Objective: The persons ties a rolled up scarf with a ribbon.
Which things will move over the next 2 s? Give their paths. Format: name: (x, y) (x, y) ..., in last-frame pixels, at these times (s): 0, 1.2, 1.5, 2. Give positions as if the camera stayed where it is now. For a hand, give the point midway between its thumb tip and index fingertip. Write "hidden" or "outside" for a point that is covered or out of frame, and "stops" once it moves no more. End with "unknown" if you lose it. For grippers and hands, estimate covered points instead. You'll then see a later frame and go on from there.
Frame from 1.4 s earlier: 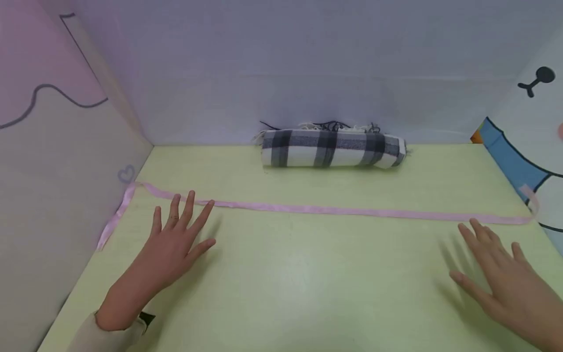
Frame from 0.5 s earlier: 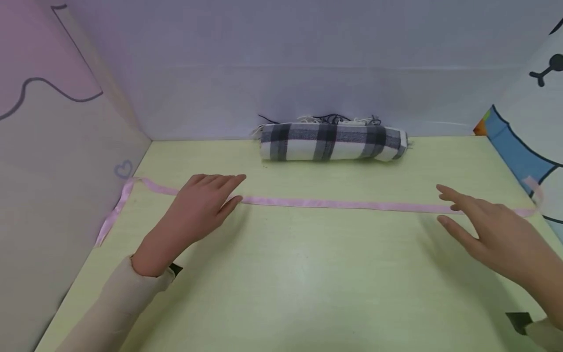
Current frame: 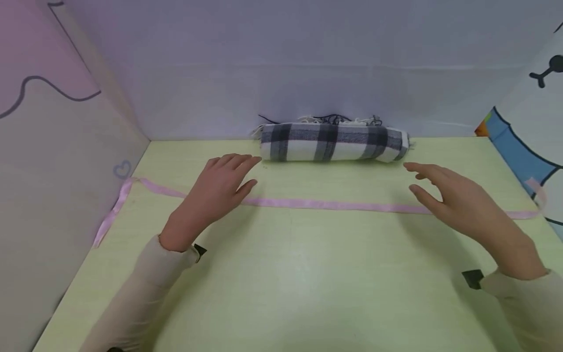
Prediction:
left hand: (255, 172) (259, 126) (268, 128) (272, 131)
right hand: (407, 179) (396, 127) (397, 128) (393, 132)

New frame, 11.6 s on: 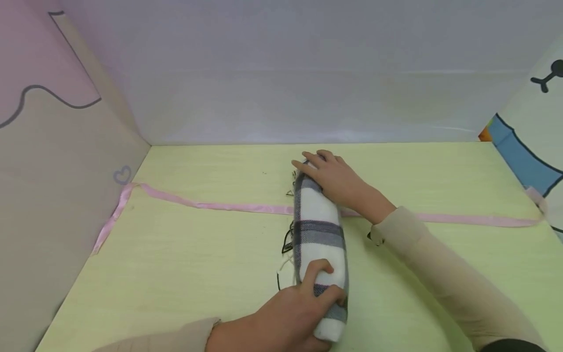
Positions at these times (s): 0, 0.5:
right hand: (305, 170) (307, 188)

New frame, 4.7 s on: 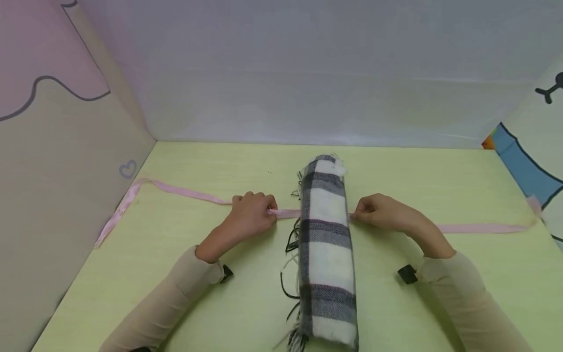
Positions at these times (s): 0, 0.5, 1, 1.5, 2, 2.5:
left hand: (273, 213) (273, 221) (269, 220) (281, 213) (278, 222) (286, 225)
right hand: (352, 221) (359, 225) (367, 224) (368, 214) (362, 207) (348, 200)

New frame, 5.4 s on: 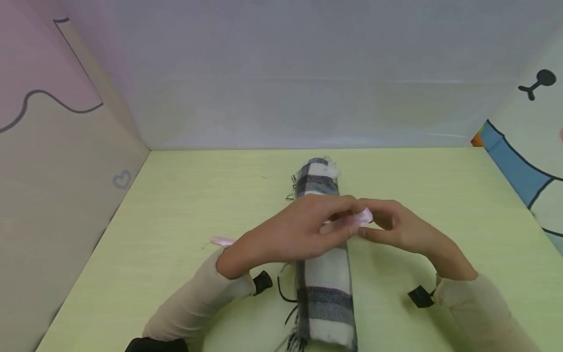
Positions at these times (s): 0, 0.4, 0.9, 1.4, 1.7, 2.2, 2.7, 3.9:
pink satin ribbon: (356, 219) (356, 220) (362, 224) (361, 222) (332, 216) (329, 215) (328, 215) (322, 212)
left hand: (358, 226) (360, 224) (377, 226) (365, 214) (330, 193) (306, 208) (308, 214) (257, 204)

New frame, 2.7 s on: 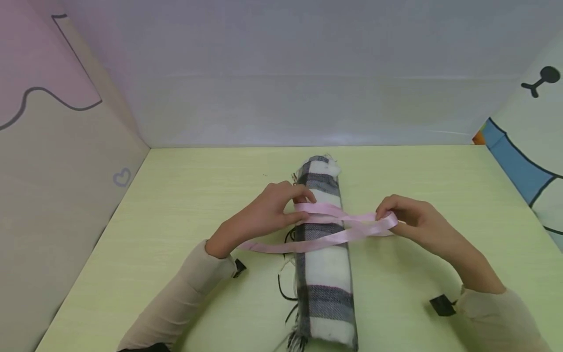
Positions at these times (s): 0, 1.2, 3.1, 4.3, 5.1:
left hand: (309, 212) (257, 202) (186, 219) (242, 207) (296, 216)
right hand: (380, 222) (434, 208) (491, 223) (415, 218) (350, 214)

